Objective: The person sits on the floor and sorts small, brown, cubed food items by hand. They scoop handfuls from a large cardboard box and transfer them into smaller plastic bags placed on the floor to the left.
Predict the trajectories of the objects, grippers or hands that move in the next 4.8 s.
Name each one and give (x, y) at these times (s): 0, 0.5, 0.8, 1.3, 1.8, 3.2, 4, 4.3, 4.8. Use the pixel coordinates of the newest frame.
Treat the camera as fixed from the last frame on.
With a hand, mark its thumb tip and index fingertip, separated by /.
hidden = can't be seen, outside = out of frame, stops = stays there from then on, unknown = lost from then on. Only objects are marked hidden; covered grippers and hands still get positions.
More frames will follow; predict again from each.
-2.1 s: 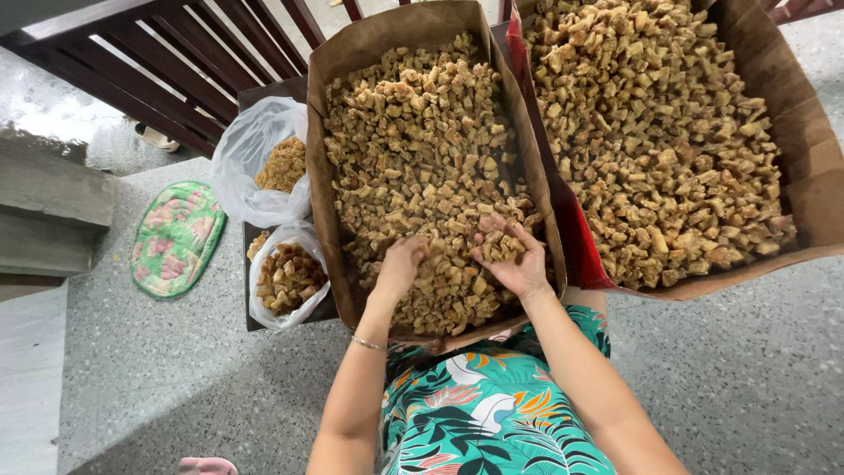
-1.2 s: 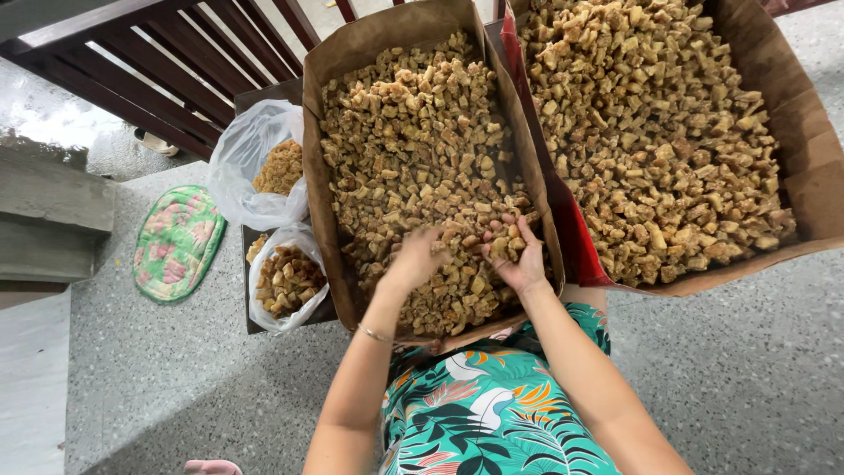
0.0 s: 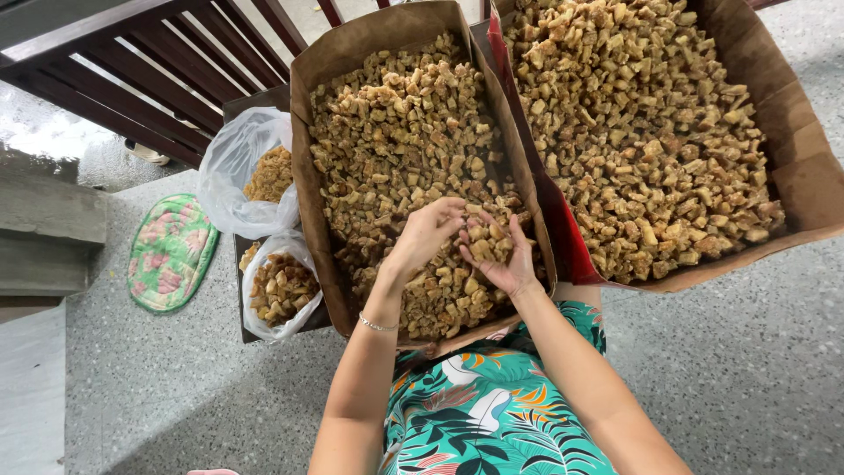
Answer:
handful of brown food cubes: (489, 243) (497, 241) (500, 242) (495, 243) (485, 253) (634, 169) hidden hidden hidden
left hand: (461, 225)/(468, 206) (436, 216)/(446, 200) (442, 237)/(445, 220) (430, 229)/(435, 223) (473, 235)/(475, 235) (461, 246)/(452, 217) (458, 230)/(463, 215) (456, 232)/(461, 214) (458, 240)/(460, 216)
right hand: (516, 215)/(481, 212) (520, 214)/(491, 214) (516, 217)/(501, 216) (522, 214)/(493, 210) (491, 225)/(477, 219) (670, 134)/(663, 143) (504, 218)/(470, 219) stops

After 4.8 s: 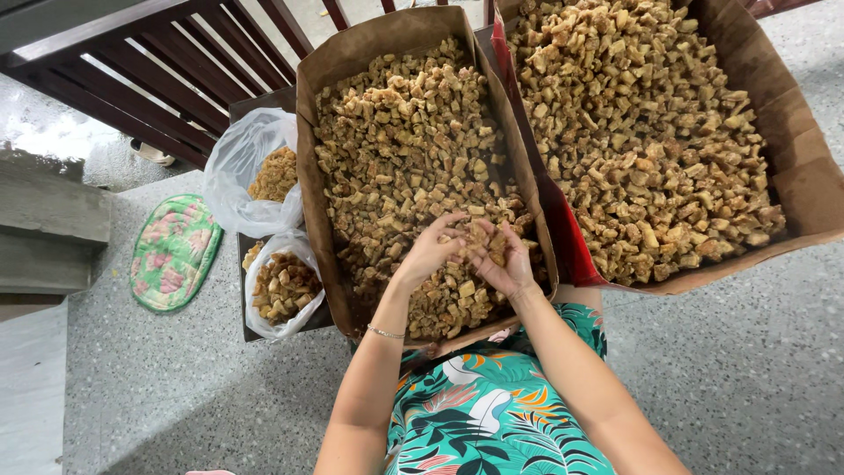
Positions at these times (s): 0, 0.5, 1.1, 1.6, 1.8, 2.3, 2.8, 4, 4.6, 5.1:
handful of brown food cubes: (487, 244) (478, 252) (486, 247) (487, 247) (489, 244) (504, 244) (500, 239) (498, 240) (498, 240) (491, 244)
left hand: (462, 241)/(464, 217) (461, 236)/(465, 230) (467, 235)/(478, 232) (469, 215)/(481, 208) (458, 214)/(463, 204) (457, 278)/(449, 251) (455, 278)/(450, 254) (462, 223)/(479, 205) (426, 291)/(427, 270) (447, 232)/(460, 221)
right hand: (507, 221)/(480, 221) (481, 236)/(472, 236) (506, 221)/(476, 225) (514, 219)/(473, 223) (513, 216)/(479, 222) (511, 225)/(503, 207) (519, 225)/(488, 205) (519, 220)/(488, 208) (516, 224)/(489, 209) (511, 222)/(478, 216)

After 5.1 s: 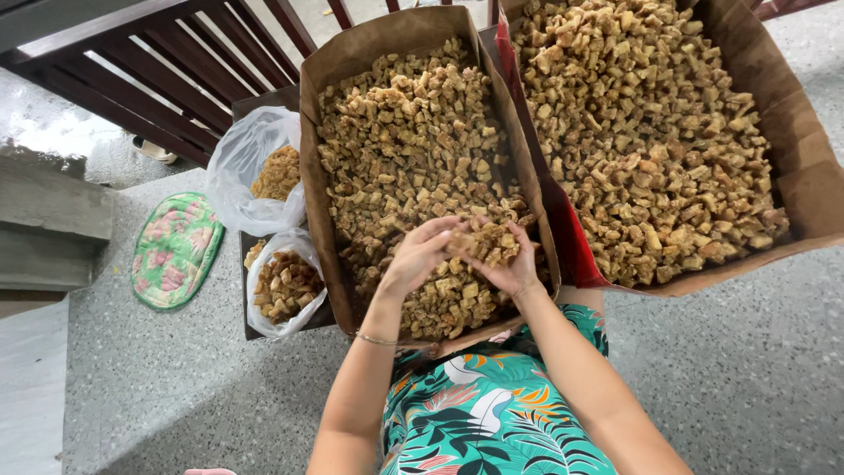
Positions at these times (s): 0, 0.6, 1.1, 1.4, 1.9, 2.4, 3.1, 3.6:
handful of brown food cubes: (491, 244) (494, 245) (494, 244) (533, 226) hidden hidden hidden hidden
left hand: (447, 231)/(460, 221) (474, 233)/(480, 209) (473, 227)/(479, 217) (413, 223)/(419, 210) (427, 231)/(427, 227) (393, 235)/(395, 234) (228, 252)/(227, 253) (224, 242)/(224, 244)
right hand: (511, 222)/(478, 216) (513, 220)/(482, 217) (510, 222)/(486, 216) (546, 202)/(532, 204) (636, 142)/(657, 133) (480, 233)/(482, 218) (475, 249)/(476, 233) (476, 248)/(477, 232)

